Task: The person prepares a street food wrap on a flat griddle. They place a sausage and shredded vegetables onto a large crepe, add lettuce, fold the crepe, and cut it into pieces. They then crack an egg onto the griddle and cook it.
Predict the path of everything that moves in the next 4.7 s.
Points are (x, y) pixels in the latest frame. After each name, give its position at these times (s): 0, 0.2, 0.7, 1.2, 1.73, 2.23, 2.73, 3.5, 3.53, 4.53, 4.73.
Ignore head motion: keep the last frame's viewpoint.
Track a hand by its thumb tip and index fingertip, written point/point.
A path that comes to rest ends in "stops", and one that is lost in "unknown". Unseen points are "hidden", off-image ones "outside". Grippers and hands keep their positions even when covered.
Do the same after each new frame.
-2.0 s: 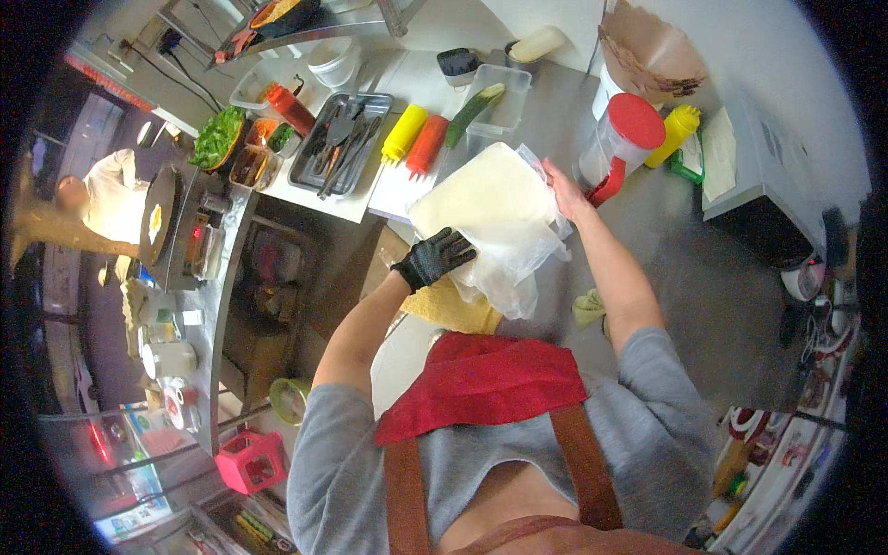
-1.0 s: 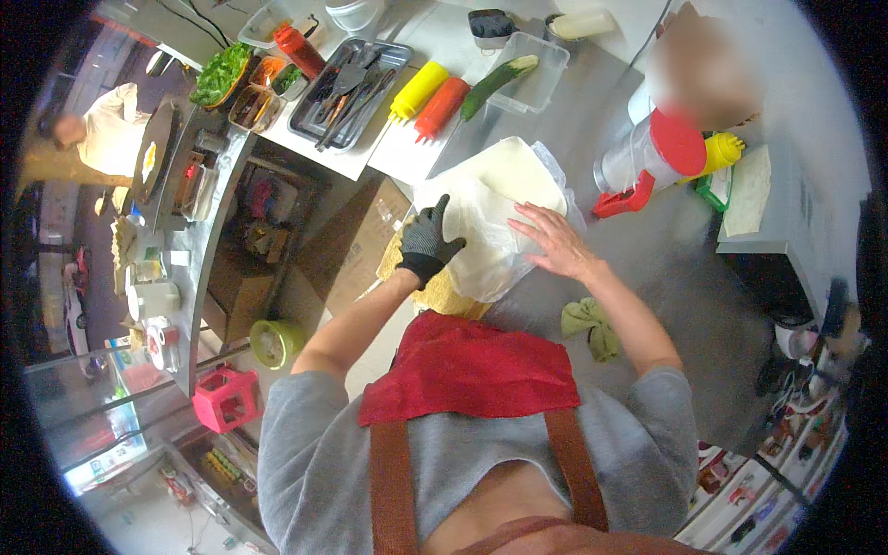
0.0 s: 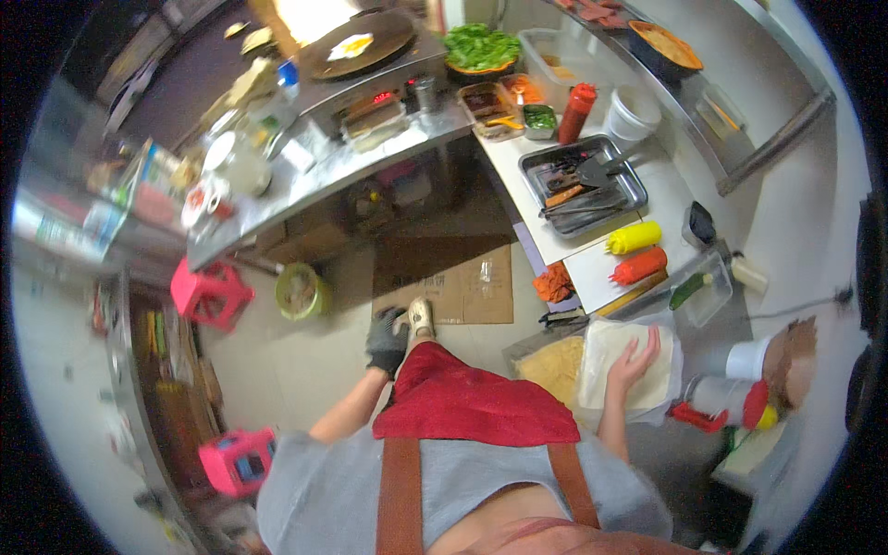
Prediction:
metal spatula with wooden handle: (584, 176) (584, 176) (584, 176) (565, 175) (364, 46) (381, 39) (377, 33) (330, 38) (326, 36) (370, 51) (380, 53)
left hand: (408, 324)/(404, 310) (353, 290)/(348, 277) (332, 180)/(331, 169) (361, 110)/(363, 105) (336, 94)/(339, 90) (316, 121)/(318, 117) (335, 110)/(335, 106) (334, 128)/(331, 126) (333, 127)/(330, 125) (367, 78)/(368, 72) (363, 79)/(364, 71)
right hand: (630, 333)/(646, 321) (570, 255)/(580, 244) (572, 197)/(581, 201) (540, 181)/(555, 191) (381, 62)/(388, 52) (398, 32)/(410, 35) (389, 20)/(393, 18) (327, 28)/(324, 27) (326, 27)/(323, 25) (553, 169)/(573, 169) (584, 223)/(600, 234)

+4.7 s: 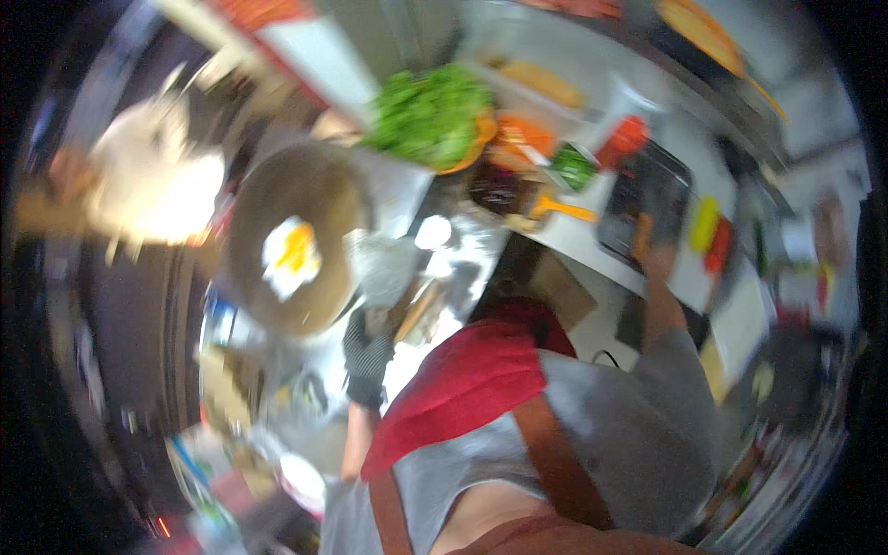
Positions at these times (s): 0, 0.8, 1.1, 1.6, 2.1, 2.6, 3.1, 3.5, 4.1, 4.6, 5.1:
metal spatula with wooden handle: (379, 277) (293, 311) (289, 314) (291, 368) (309, 371) (317, 356) (318, 360) (321, 364) (345, 331) (370, 309) (446, 301)
metal tongs: (666, 215) (384, 219) (397, 255) (356, 247) (352, 231) (346, 247) (317, 236) (337, 209) (372, 241) (428, 205) (536, 294)
left hand: (390, 321)/(365, 299) (283, 322)/(289, 330) (283, 329)/(287, 337) (294, 388)/(303, 396) (331, 402)/(322, 396) (338, 390)/(328, 384) (341, 392)/(327, 386) (345, 395)/(334, 391) (364, 363)/(348, 357) (383, 356)/(367, 337) (440, 345)/(427, 322)
right hand: (656, 238)/(672, 236) (445, 263)/(432, 234) (444, 269)/(440, 268) (398, 242)/(407, 252) (392, 227)/(401, 234) (387, 239)/(399, 246) (347, 227)/(361, 233) (380, 208)/(386, 210) (431, 247)/(415, 219) (476, 241)/(472, 213) (558, 329)/(570, 295)

